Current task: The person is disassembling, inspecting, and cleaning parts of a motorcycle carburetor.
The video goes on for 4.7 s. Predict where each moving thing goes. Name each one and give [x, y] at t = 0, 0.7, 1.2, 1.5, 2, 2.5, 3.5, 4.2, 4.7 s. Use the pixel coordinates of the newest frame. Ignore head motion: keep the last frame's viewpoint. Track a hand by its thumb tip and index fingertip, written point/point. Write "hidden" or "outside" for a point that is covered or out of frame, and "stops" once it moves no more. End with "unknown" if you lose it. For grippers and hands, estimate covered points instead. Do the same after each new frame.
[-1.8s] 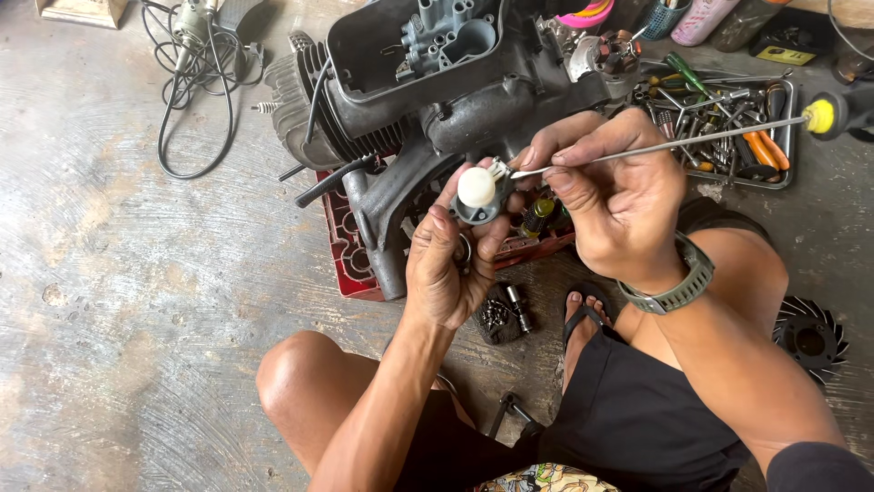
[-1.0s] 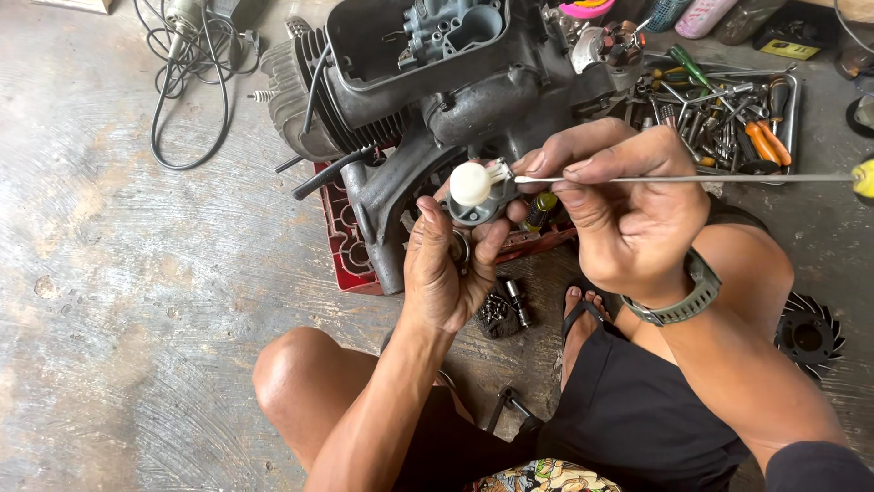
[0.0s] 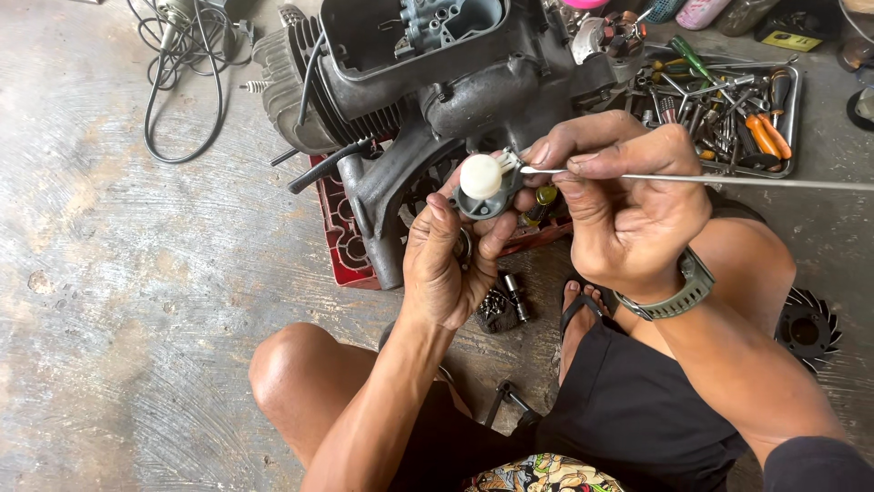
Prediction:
carburetor cover with white float: [485, 182] [482, 176] [488, 174] [484, 163] [477, 165] [471, 161] [465, 182] [470, 193] [478, 202]
long screwdriver with yellow and black handle: [737, 180] [736, 120] [716, 134] [714, 142] [719, 141] [717, 149] [686, 215] [701, 232] [697, 248]
round metal cap with small screws: [463, 246] [465, 240] [464, 234] [460, 228] [458, 224] [457, 225] hidden hidden hidden
left hand: [437, 197]/[482, 159] [433, 190]/[478, 158] [433, 179]/[486, 162] [432, 176]/[481, 161] [434, 167]/[484, 195] [435, 175]/[482, 183] [431, 188]/[492, 168] [433, 191]/[504, 178] [440, 197]/[515, 202]
right hand: [567, 170]/[594, 167] [572, 149]/[597, 134] [562, 140]/[581, 131] [563, 137]/[580, 132] [557, 143]/[574, 139] [555, 144]/[574, 140] [539, 201]/[558, 188] [550, 213]/[566, 200] [545, 231]/[569, 216]

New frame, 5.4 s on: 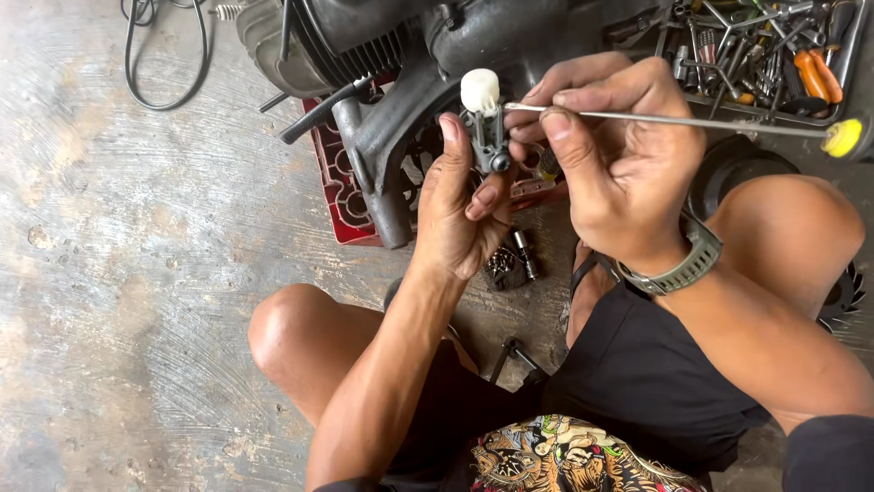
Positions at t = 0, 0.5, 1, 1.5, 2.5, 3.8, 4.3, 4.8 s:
carburetor cover with white float: [485, 118] [488, 113] [501, 114] [521, 111] [505, 144] [497, 221] [483, 243] [477, 245]
long screwdriver with yellow and black handle: [710, 124] [740, 74] [784, 50] [778, 127] [623, 157] [581, 176] stops
left hand: [445, 122]/[501, 127] [452, 121]/[513, 100] [467, 121]/[519, 99] [488, 120]/[529, 103] [482, 145]/[509, 153] [480, 216]/[501, 217] [467, 243]/[487, 239] [462, 245]/[483, 232]
right hand: [554, 112]/[581, 104] [570, 111]/[609, 97] [658, 70]/[702, 46] [678, 153]/[683, 154] [583, 165]/[601, 179] [517, 288]/[521, 278] [519, 304]/[527, 306] [514, 306]/[518, 301]

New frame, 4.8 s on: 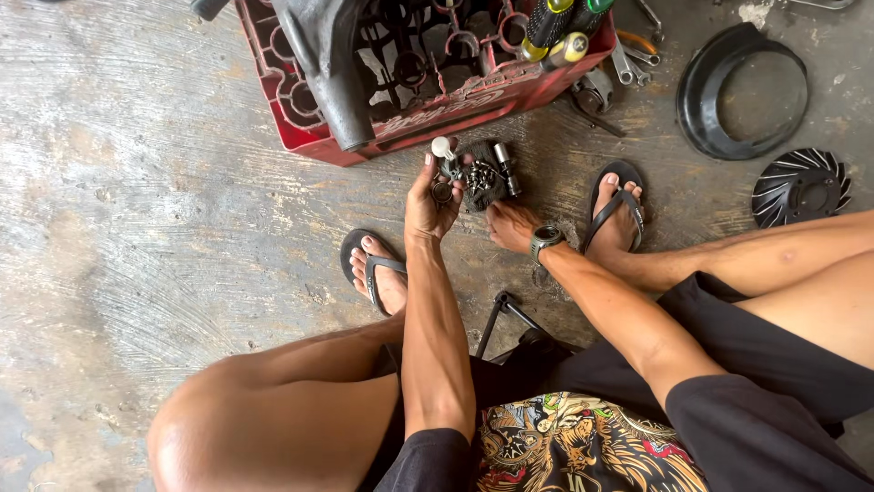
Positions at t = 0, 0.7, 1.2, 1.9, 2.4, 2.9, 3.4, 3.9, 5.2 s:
carburetor cover with white float: [447, 156] [445, 156] [449, 158] [475, 146] [507, 115] [516, 121] [512, 116] [520, 112] [506, 123]
round metal cap with small screws: [440, 191] [439, 191] [442, 195] [466, 183] hidden hidden hidden [510, 171] [495, 179]
left hand: [428, 156]/[453, 142] [428, 161]/[448, 152] [433, 156]/[451, 154] [455, 150]/[473, 147] [471, 115]/[519, 106] [490, 118]/[527, 107] [490, 126]/[517, 89] [492, 117]/[518, 76] [482, 127]/[503, 88]
right hand: [490, 228]/[494, 223] [471, 215]/[472, 219] [470, 217]/[474, 217] [507, 178]/[505, 170] [505, 193]/[494, 194] [506, 202]/[494, 193] [522, 198]/[514, 186] [548, 151]/[559, 118] [532, 140]/[526, 126]

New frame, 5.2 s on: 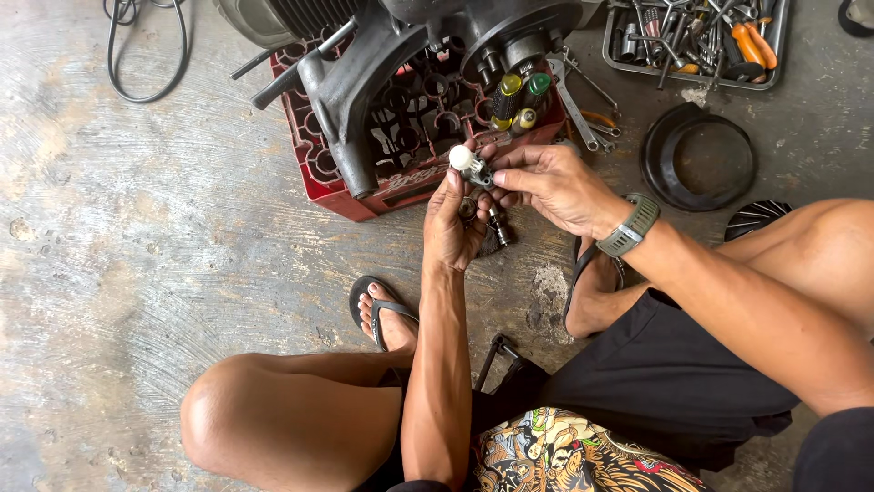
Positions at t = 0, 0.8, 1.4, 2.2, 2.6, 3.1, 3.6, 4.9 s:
carburetor cover with white float: [471, 165] [462, 166] [413, 126] [411, 127] [408, 126] [413, 133] stops
round metal cap with small screws: [467, 209] [451, 211] [407, 227] [407, 224] [411, 220] [424, 215] [459, 196] [478, 200]
left hand: [453, 168]/[470, 143] [421, 170]/[453, 147] [370, 203]/[392, 186] [370, 199]/[393, 181] [371, 195]/[399, 175] [377, 186]/[412, 160] [410, 170]/[455, 123] [448, 199]/[477, 113]
right hand: [491, 176]/[487, 168] [484, 177]/[482, 166] [430, 138]/[431, 134] [421, 140]/[427, 138] [423, 138]/[431, 130] [457, 139]/[447, 135] [482, 151]/[449, 144] [495, 153]/[462, 140]

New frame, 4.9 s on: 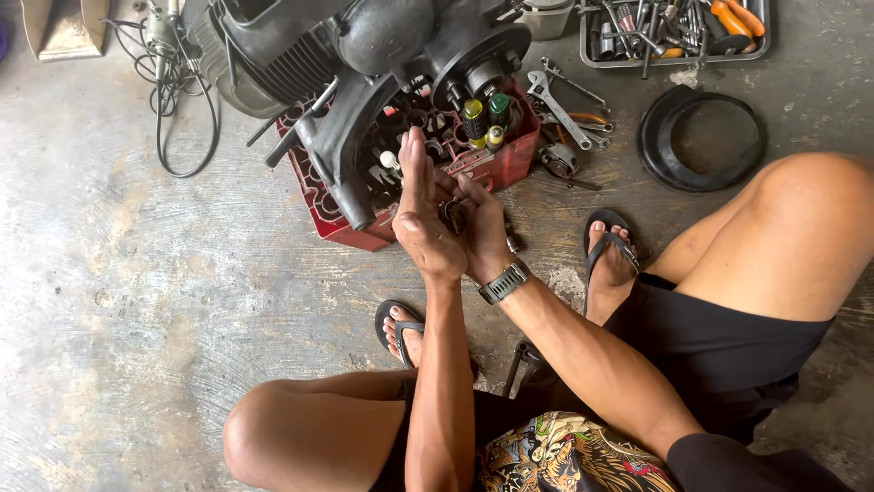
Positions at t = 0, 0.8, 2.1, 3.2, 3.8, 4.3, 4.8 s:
round metal cap with small screws: [455, 215] [485, 190] [501, 219] [560, 212] hidden hidden hidden
left hand: [398, 219]/[417, 143] [358, 190]/[397, 151] [464, 237]/[465, 233] [497, 206]/[502, 213] [527, 220]/[532, 228] [530, 220]/[530, 227] [530, 218]/[524, 225]
right hand: [462, 171]/[432, 164] [481, 145]/[454, 155] [489, 200]/[486, 217] [550, 199]/[548, 202] [551, 215]/[546, 210] [547, 213]/[547, 211] [550, 221]/[545, 217]

